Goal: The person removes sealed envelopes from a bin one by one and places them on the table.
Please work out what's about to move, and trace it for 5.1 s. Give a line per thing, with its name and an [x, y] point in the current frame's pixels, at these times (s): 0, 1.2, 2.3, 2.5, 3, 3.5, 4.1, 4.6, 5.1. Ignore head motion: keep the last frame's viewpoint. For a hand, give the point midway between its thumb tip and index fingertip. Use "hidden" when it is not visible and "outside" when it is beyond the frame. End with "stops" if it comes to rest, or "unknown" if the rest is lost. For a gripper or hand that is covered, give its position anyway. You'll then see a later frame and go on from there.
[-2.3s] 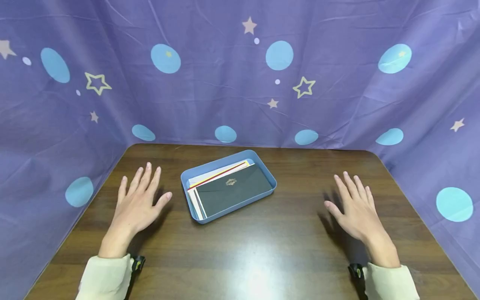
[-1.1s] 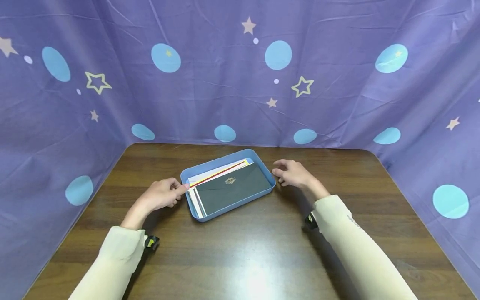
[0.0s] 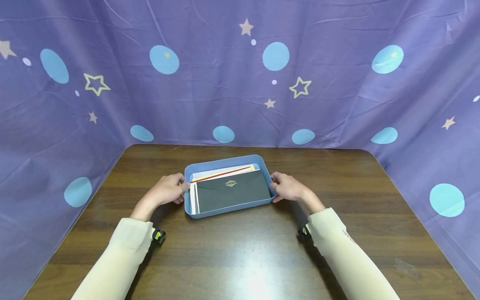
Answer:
dark green envelope with gold emblem: [233, 192] [229, 194] [229, 194] [229, 194] [228, 194] [227, 189] [227, 186] [224, 177] [217, 182]
left hand: [183, 187] [184, 179] [199, 180] [201, 182] [201, 185] [198, 181] [196, 176] [194, 167] [186, 169]
right hand: [263, 184] [262, 198] stops

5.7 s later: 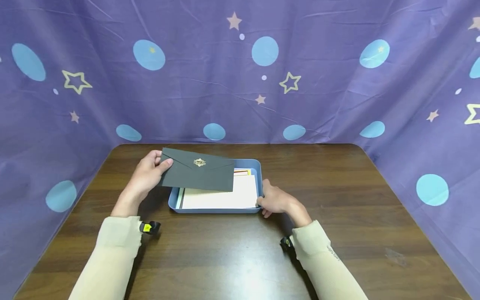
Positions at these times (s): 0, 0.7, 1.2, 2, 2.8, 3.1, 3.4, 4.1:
dark green envelope with gold emblem: [197, 171] [149, 148] [146, 153] [153, 163] [148, 159] stops
left hand: [165, 159] [114, 137] [108, 138] [124, 159] [123, 156] [124, 156] [123, 155] [133, 142]

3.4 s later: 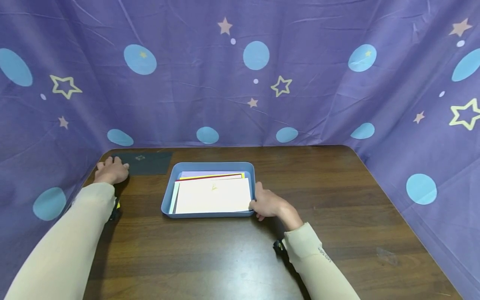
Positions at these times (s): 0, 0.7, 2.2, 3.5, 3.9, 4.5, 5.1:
cream envelope: [213, 196] [213, 196] [213, 196] [213, 194] [212, 193] [210, 191] [198, 182]
left hand: [115, 160] [125, 147] [195, 188] [191, 183] [185, 186] [176, 184] [166, 168]

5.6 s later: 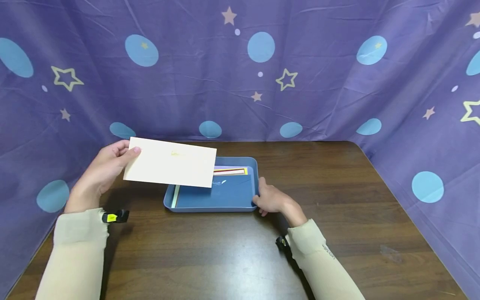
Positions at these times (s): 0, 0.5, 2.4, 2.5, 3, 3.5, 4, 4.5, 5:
cream envelope: [171, 163] [133, 158] [126, 184] stops
left hand: [136, 149] [95, 146] [86, 172] [87, 173] [91, 177] [94, 178] [96, 177] stops

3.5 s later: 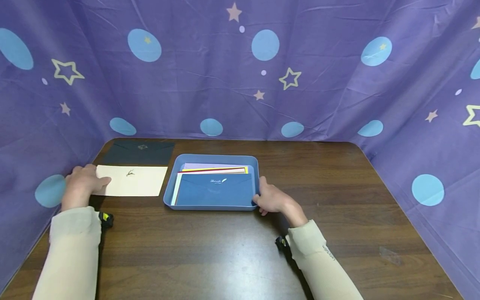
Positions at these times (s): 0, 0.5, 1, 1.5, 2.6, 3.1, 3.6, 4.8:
left hand: [93, 174] [95, 173] [96, 172] [97, 172] [170, 160] [186, 175] stops

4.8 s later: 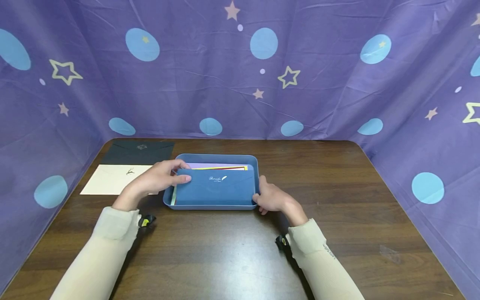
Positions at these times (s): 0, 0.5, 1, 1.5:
left hand: [185, 176] [183, 179] [182, 168] [172, 168]

